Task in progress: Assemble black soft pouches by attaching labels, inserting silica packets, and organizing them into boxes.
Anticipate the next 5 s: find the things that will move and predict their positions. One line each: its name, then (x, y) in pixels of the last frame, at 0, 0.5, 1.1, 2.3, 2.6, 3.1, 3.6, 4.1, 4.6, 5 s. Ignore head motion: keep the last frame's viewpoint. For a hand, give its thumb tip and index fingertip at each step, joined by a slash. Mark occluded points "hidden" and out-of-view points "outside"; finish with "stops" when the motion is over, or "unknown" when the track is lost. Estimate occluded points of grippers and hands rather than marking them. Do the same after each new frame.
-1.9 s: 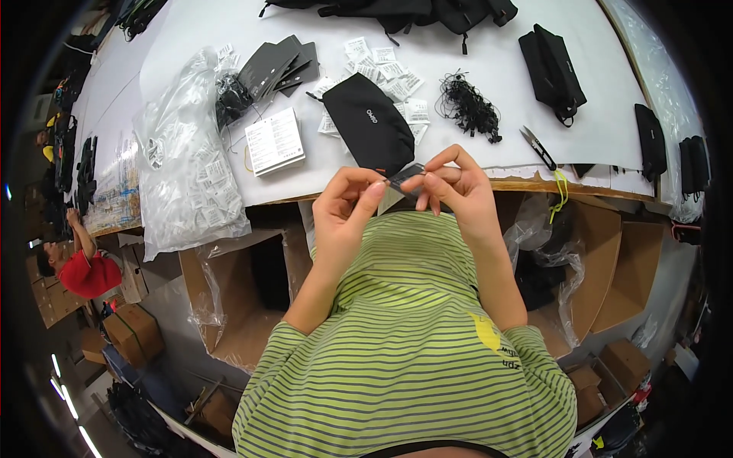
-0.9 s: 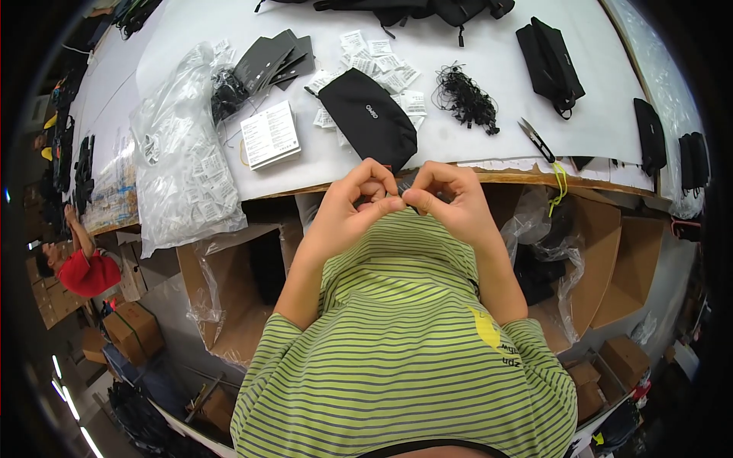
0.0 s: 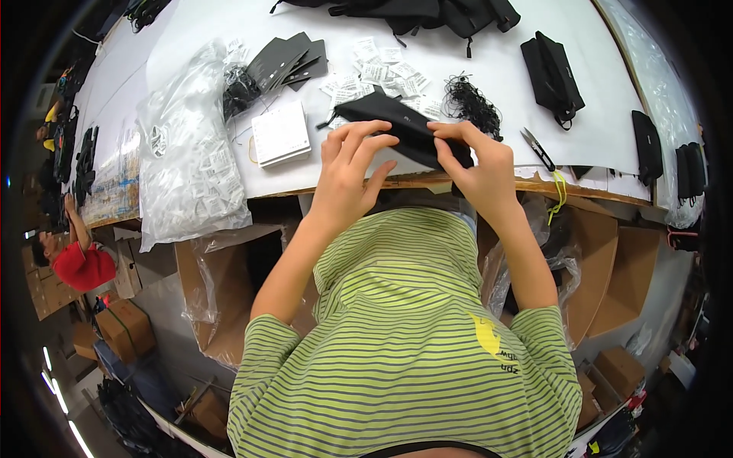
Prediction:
black zipper pouch: (401, 128) (394, 159) (395, 182) (391, 151) (371, 153) (424, 241) (425, 238) (423, 231) (423, 188) (408, 159)
dark gray hang tag: (437, 209) (449, 215) (446, 220) (439, 187) (496, 191) (527, 157) (496, 158) hidden hidden hidden
white silica packet: hidden hidden hidden hidden hidden hidden hidden hidden (387, 110) (413, 164)
left hand: (391, 164)/(394, 144) (371, 169)/(378, 153) (374, 207)/(379, 191) (376, 197)/(365, 186) (349, 184)/(338, 176) (402, 259)/(397, 244) (400, 258)/(400, 241) (408, 231)/(412, 217) (390, 131)/(382, 100) (383, 169)/(344, 111)
right hand: (440, 142)/(442, 135) (444, 171)/(444, 161) (437, 161)/(436, 155) (436, 176)/(429, 163) (493, 193)/(479, 161) (535, 147)/(524, 147) (515, 151)/(503, 163) (429, 244)/(442, 235) (447, 225)/(456, 213) (443, 202)/(451, 192)

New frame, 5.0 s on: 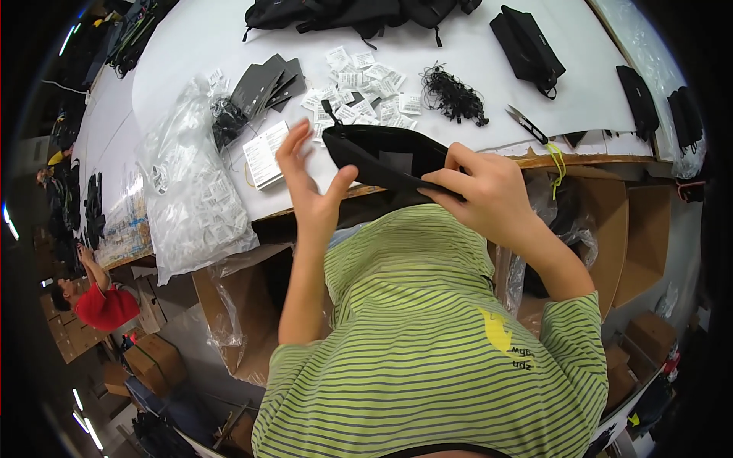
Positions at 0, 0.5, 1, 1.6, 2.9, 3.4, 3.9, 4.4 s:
black zipper pouch: (389, 158) (383, 173) (389, 204) (394, 206) (349, 165) (383, 158) (430, 190) (543, 38)
left hand: (366, 173)/(320, 125) (369, 171)/(368, 148) (389, 179)/(398, 166) (393, 179)/(397, 163) (331, 129)/(348, 125) (354, 174)/(308, 140) (379, 187)/(386, 171) (258, 153)/(225, 148)
right hand: (432, 195)/(438, 183) (441, 154)/(419, 149) (435, 143)/(441, 132) (432, 155)/(437, 145) (415, 198)/(413, 180) (434, 175)/(417, 144) (481, 186)/(462, 159) (562, 74)/(553, 47)

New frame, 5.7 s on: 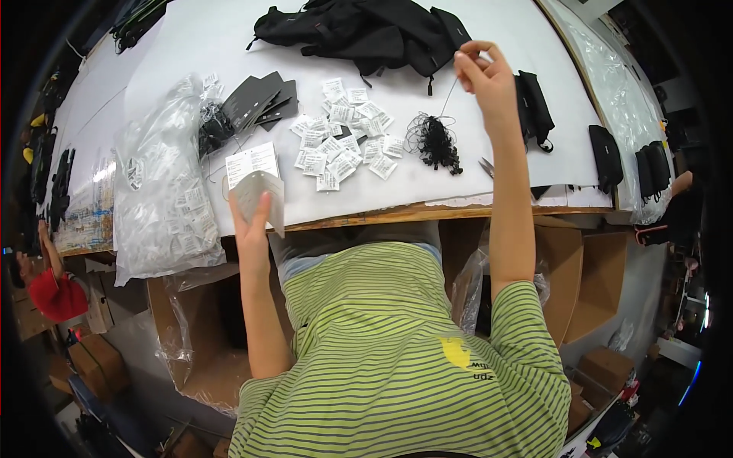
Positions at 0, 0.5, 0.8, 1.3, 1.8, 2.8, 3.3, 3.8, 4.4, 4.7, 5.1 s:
black zipper pouch: hidden hidden hidden hidden hidden (360, 126) (354, 149) stops
dark gray hang tag: (261, 200) (335, 199) (343, 210) (367, 232) (398, 215) (386, 208) (379, 204) (387, 200) (388, 224) (390, 227) (397, 224)
black tag string: (450, 92) (392, 155) (367, 188) (381, 199) (407, 188) (382, 161) (390, 192) (388, 193) (386, 198) (384, 198) (384, 204)
left hand: (262, 196)/(244, 183) (341, 197)/(334, 188) (352, 205)/(347, 193) (351, 202)/(361, 199) (397, 169)/(394, 168) (367, 161)/(373, 150) (339, 176)/(341, 173) (381, 196)/(378, 205) (382, 199)/(375, 214) (381, 198)/(375, 214) (386, 205)/(379, 212)
right hand: (457, 58)/(461, 57) (398, 145)/(402, 122) (375, 189)/(386, 163) (385, 201)/(389, 194) (416, 196)/(413, 199) (391, 165)/(391, 161) (404, 185)/(407, 180) (399, 190)/(397, 193) (390, 194)/(392, 196) (390, 195)/(392, 197) (389, 196)/(389, 203)

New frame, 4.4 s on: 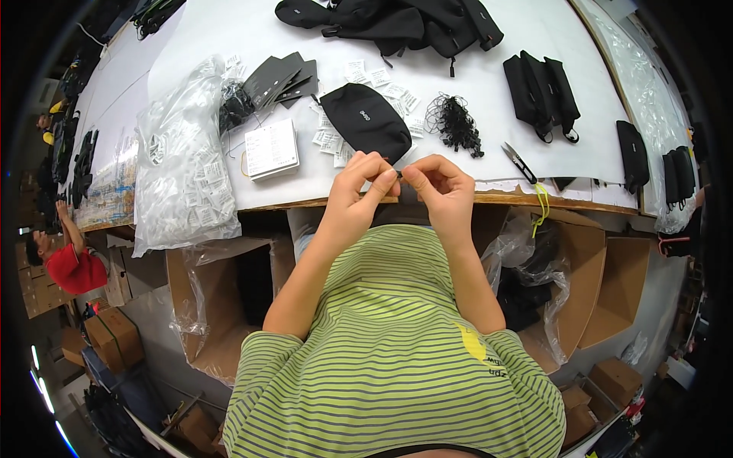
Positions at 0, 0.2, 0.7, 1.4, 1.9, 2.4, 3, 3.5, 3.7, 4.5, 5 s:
black zipper pouch: (366, 120) (367, 120) (365, 123) (373, 123) (368, 149) (361, 155) (357, 165) (361, 167) (350, 183) (346, 189) (347, 201)
dark gray hang tag: (401, 200) (403, 204) (410, 201) (383, 176) (411, 201) (406, 213) (402, 216) (405, 226) (406, 230) (410, 244) (429, 249)
left hand: (394, 174)/(388, 190) (394, 173)/(388, 190) (399, 180)/(393, 189) (366, 154)/(362, 129) (347, 165)/(354, 151) (340, 166)/(346, 156) (332, 179)/(340, 170) (336, 189)/(336, 178) (336, 194)/(339, 188) (334, 201)/(338, 197) (342, 219)/(344, 218)
right hand: (404, 170)/(406, 173) (403, 171)/(406, 174) (402, 172)/(403, 180) (408, 132)/(409, 121) (410, 157)/(410, 145) (400, 167)/(400, 154) (393, 181)/(393, 171) (409, 168)/(403, 153) (390, 193)/(380, 175) (377, 192)/(374, 184) (383, 210)/(375, 201)

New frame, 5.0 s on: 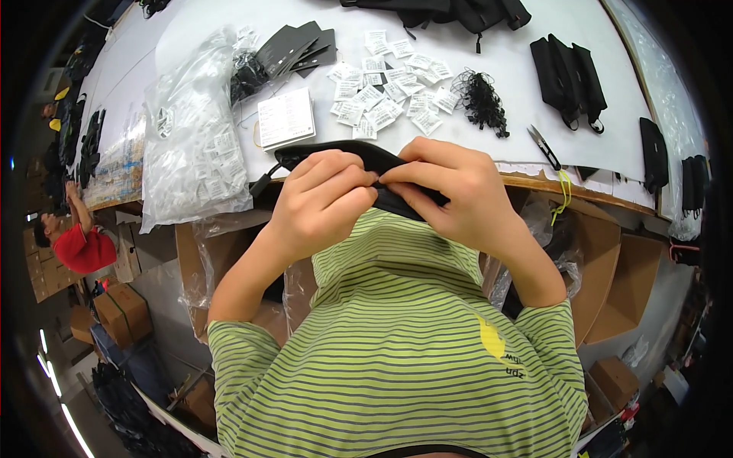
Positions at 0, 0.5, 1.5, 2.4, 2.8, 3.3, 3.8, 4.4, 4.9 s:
black zipper pouch: (366, 174) (361, 181) (379, 227) (407, 204) (405, 168) (347, 157) (374, 164) (396, 188) (353, 155)
dark gray hang tag: (450, 229) (460, 233) (483, 111) hidden hidden hidden hidden hidden hidden
white silica packet: hidden hidden (367, 128) (373, 117) (411, 170) hidden hidden hidden hidden
left hand: (361, 194)/(364, 193) (335, 195)/(330, 179) (363, 246)/(353, 233) (382, 116)/(375, 109) (382, 154)/(366, 125) (346, 164)/(354, 145) (379, 162)/(374, 141) (404, 167)/(402, 150) (340, 127)/(357, 121)
right hand: (405, 185)/(397, 175) (448, 228)/(450, 200) (485, 106)/(483, 128) (429, 234)/(431, 216) (440, 209)/(436, 196) (411, 206)/(417, 181) (443, 164)/(431, 165) (440, 156)/(445, 148) (403, 232)/(409, 218)

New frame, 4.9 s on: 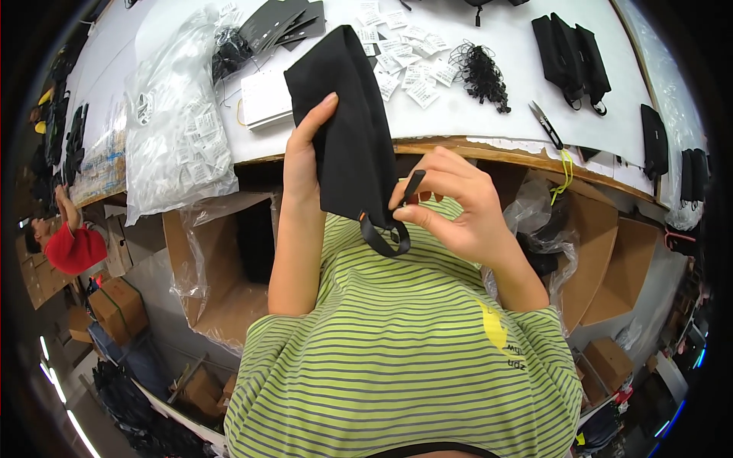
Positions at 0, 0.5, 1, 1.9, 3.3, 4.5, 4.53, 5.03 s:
black zipper pouch: (346, 128) (380, 134) (416, 168) (592, 70) (611, 57) stops
dark gray hang tag: hidden (270, 93) (270, 93) (270, 93) (279, 144) (395, 137) (395, 138) (393, 148)
black tag string: hidden hidden hidden hidden (497, 32) (446, 119) (439, 121) (426, 129)
left hand: (330, 100)/(349, 93) (328, 124)/(355, 112) (348, 170)/(335, 142) (247, 106)/(232, 100) (301, 147)/(281, 128) (412, 136)/(406, 132) (414, 137)/(407, 132) (408, 147)/(403, 137)
right hand: (401, 214)/(408, 198) (430, 170)/(409, 131) (469, 170)/(473, 144) (600, 85)/(598, 95) (530, 26)/(525, 31) (453, 125)/(456, 123) (444, 131)/(447, 127) (428, 133)/(435, 121)

